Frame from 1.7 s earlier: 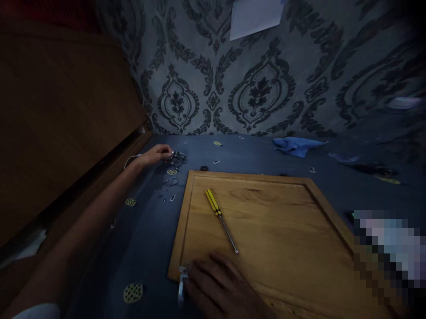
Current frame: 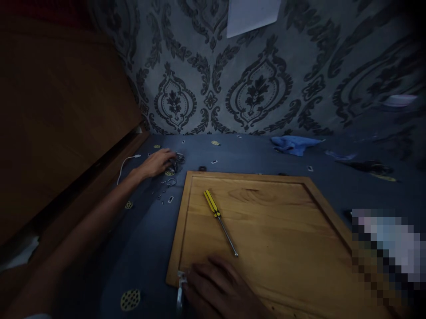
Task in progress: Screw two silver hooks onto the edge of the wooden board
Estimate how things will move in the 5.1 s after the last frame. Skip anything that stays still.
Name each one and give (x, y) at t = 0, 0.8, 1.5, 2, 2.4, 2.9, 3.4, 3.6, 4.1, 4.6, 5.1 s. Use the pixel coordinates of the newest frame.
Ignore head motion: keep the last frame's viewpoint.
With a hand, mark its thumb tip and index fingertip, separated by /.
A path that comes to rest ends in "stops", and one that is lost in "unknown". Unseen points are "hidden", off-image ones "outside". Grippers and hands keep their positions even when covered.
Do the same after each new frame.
yellow-handled screwdriver: (218, 215) (218, 215) (218, 215) (218, 215) (213, 212) (159, 228) (155, 272) (156, 273) (162, 279) (170, 284) (168, 292)
left hand: (175, 167)/(176, 160) (173, 163)/(173, 156) (164, 174)/(167, 172) (201, 214)/(207, 211) (202, 206)/(206, 205) (163, 208)/(160, 200) (150, 252)/(153, 241) (153, 253)/(156, 245) (172, 273)/(168, 262) (173, 283)/(173, 253) (175, 297)/(184, 266)
right hand: (192, 298)/(181, 284) (193, 298)/(180, 283) (197, 309)/(180, 287) (197, 309)/(181, 286) (195, 303)/(181, 286) stops

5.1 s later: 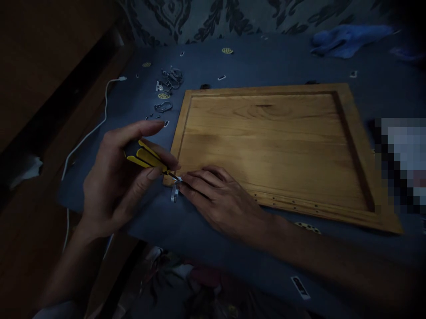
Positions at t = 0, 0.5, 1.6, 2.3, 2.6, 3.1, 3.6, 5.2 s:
yellow-handled screwdriver: (153, 160) (144, 166) (133, 181) (144, 163) (142, 168) (120, 168) (128, 156) (154, 151)
left hand: (168, 179)/(168, 128) (166, 172)/(142, 130) (170, 173)/(133, 136) (164, 159)/(149, 132) (167, 163)/(156, 131) (147, 160)/(118, 132) (154, 162)/(134, 124) (170, 156)/(168, 123)

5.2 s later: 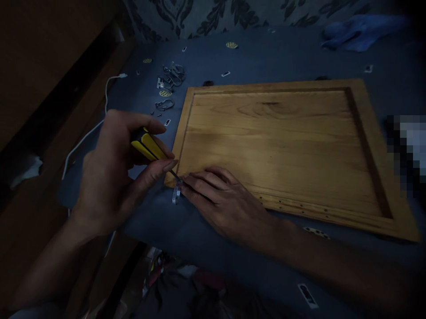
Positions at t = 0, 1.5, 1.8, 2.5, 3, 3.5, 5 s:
yellow-handled screwdriver: (154, 153) (125, 140) (149, 139) (136, 154) (133, 159) (137, 162) (154, 156)
left hand: (172, 158)/(169, 122) (143, 145)/(122, 112) (153, 130)/(138, 123) (154, 155)/(141, 125) (152, 157)/(131, 127) (152, 168)/(131, 141) (166, 159)/(181, 124)

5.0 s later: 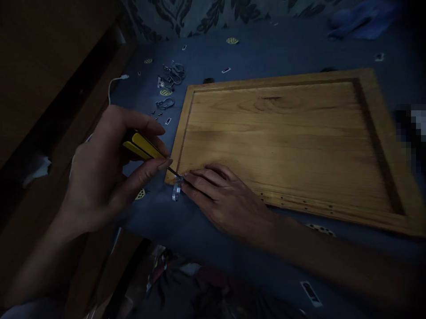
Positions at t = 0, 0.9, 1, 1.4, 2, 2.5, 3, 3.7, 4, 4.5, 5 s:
yellow-handled screwdriver: (150, 152) (140, 150) (142, 150) (146, 154) (153, 152) (155, 149) (142, 145) (148, 155) (150, 154) (151, 149) (157, 151)
left hand: (163, 155)/(174, 119) (158, 157)/(154, 120) (162, 157)/(159, 128) (162, 159)/(165, 128) (162, 160)/(175, 128) (172, 161)/(171, 131) (161, 152)/(150, 112) (156, 168)/(166, 130) (159, 169)/(175, 132) (160, 160)/(179, 151) (173, 166)/(177, 147)

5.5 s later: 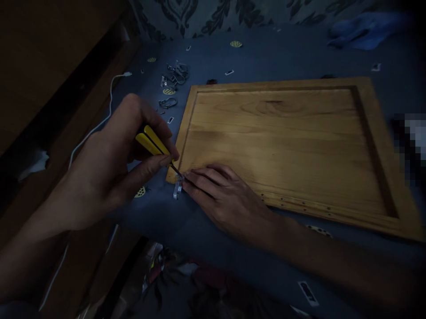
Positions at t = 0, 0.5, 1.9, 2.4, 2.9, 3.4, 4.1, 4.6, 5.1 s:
yellow-handled screwdriver: (158, 147) (153, 150) (229, 124) stops
left hand: (175, 157)/(172, 138) (170, 160)/(158, 139) (235, 123)/(212, 124) (186, 208)/(192, 165) (184, 204)/(183, 157) (184, 205)/(182, 157) stops

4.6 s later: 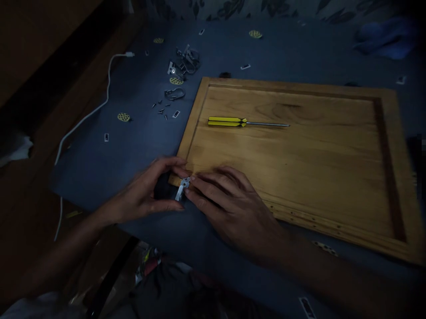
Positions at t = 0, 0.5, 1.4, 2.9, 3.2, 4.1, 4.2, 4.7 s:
small screw: hidden hidden hidden (175, 165) (181, 176) (184, 180) stops
left hand: (185, 211)/(189, 161) (185, 212)/(189, 163) (158, 103)/(165, 103) (181, 166)/(181, 163) (180, 176)/(179, 173) (194, 182)/(185, 181) (191, 181)/(186, 181) (187, 181)/(187, 182)

